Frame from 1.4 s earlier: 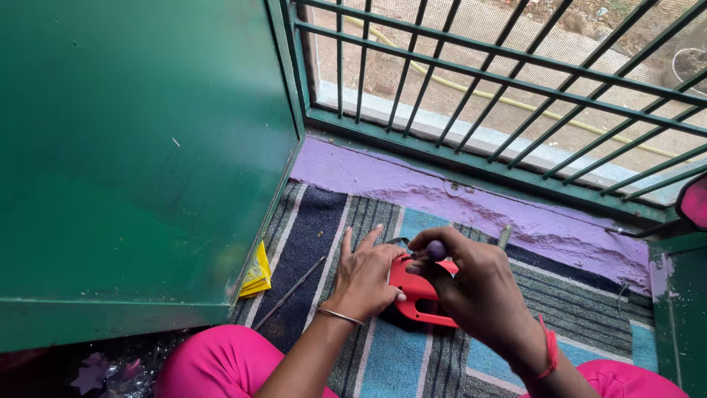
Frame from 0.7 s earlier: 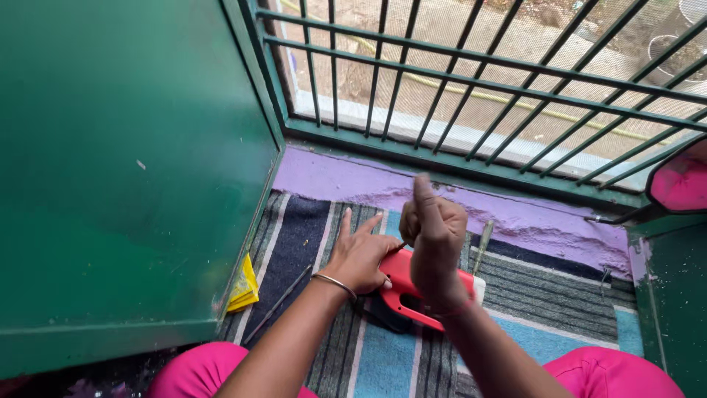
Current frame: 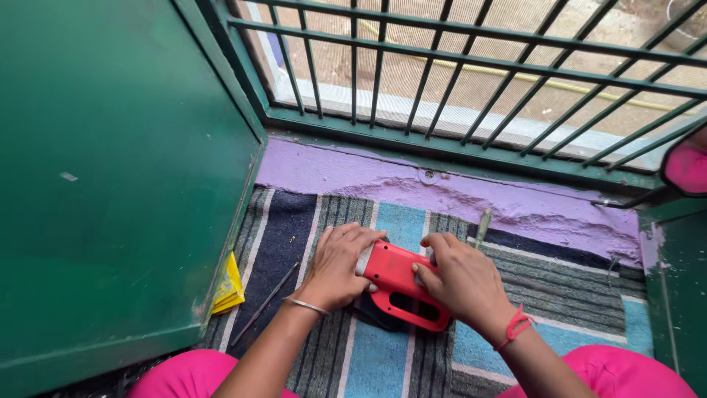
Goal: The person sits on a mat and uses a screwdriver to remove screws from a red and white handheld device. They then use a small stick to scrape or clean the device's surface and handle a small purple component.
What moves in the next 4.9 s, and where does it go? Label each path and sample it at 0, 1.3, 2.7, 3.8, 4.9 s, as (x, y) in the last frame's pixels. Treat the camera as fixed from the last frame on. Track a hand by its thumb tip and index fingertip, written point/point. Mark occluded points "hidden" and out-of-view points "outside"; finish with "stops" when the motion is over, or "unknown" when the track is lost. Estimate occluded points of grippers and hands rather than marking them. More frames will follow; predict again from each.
red and white handheld device: (404, 281) (402, 275) (397, 283) (402, 286) (409, 298)
small green-handled screwdriver: (483, 229) (483, 229) (483, 229) (483, 229) (465, 307)
left hand: (375, 289)/(384, 235) (366, 287)/(382, 244) (372, 250)/(363, 218) (407, 318)/(396, 246) (399, 263)/(395, 241)
right hand: (416, 266)/(428, 247) (411, 301)/(396, 250) (415, 308)/(420, 302) (420, 299)/(421, 277) (459, 318)/(456, 304)

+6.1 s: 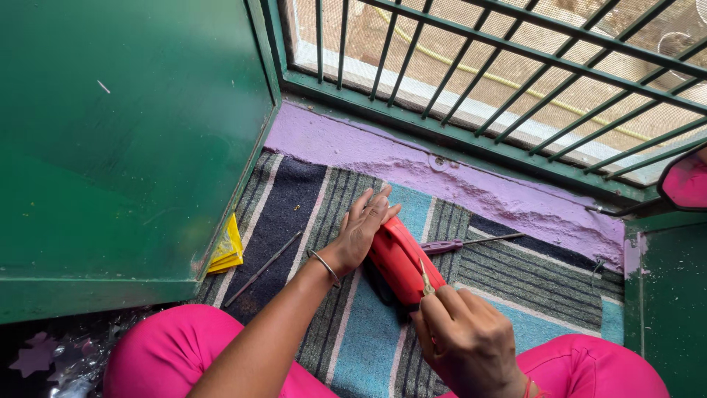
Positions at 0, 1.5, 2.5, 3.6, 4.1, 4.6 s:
small green-handled screwdriver: (426, 285) (422, 265) hidden (453, 236) (447, 231) (445, 298)
left hand: (386, 204)/(399, 204) (398, 227)/(405, 224) (396, 231)/(402, 229) stops
right hand: (417, 309)/(432, 315) (413, 278)/(429, 283) (419, 258)/(429, 255) (442, 238)/(456, 242) (453, 220)/(464, 220) (441, 300)/(463, 309)

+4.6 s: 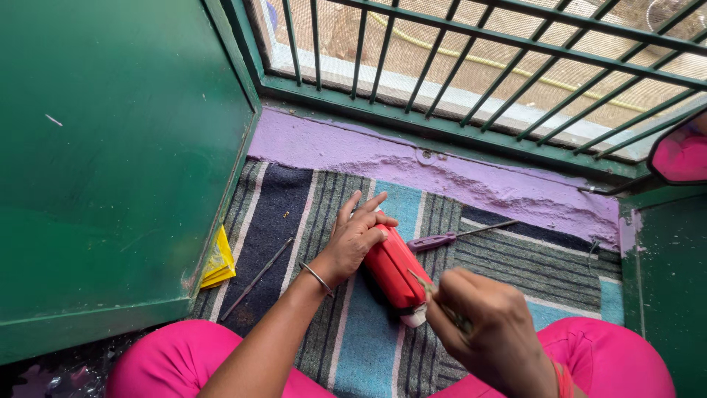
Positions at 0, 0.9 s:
left hand: (382, 234)/(395, 227) (396, 248)/(392, 223)
right hand: (428, 300)/(451, 307) (435, 326)/(456, 334)

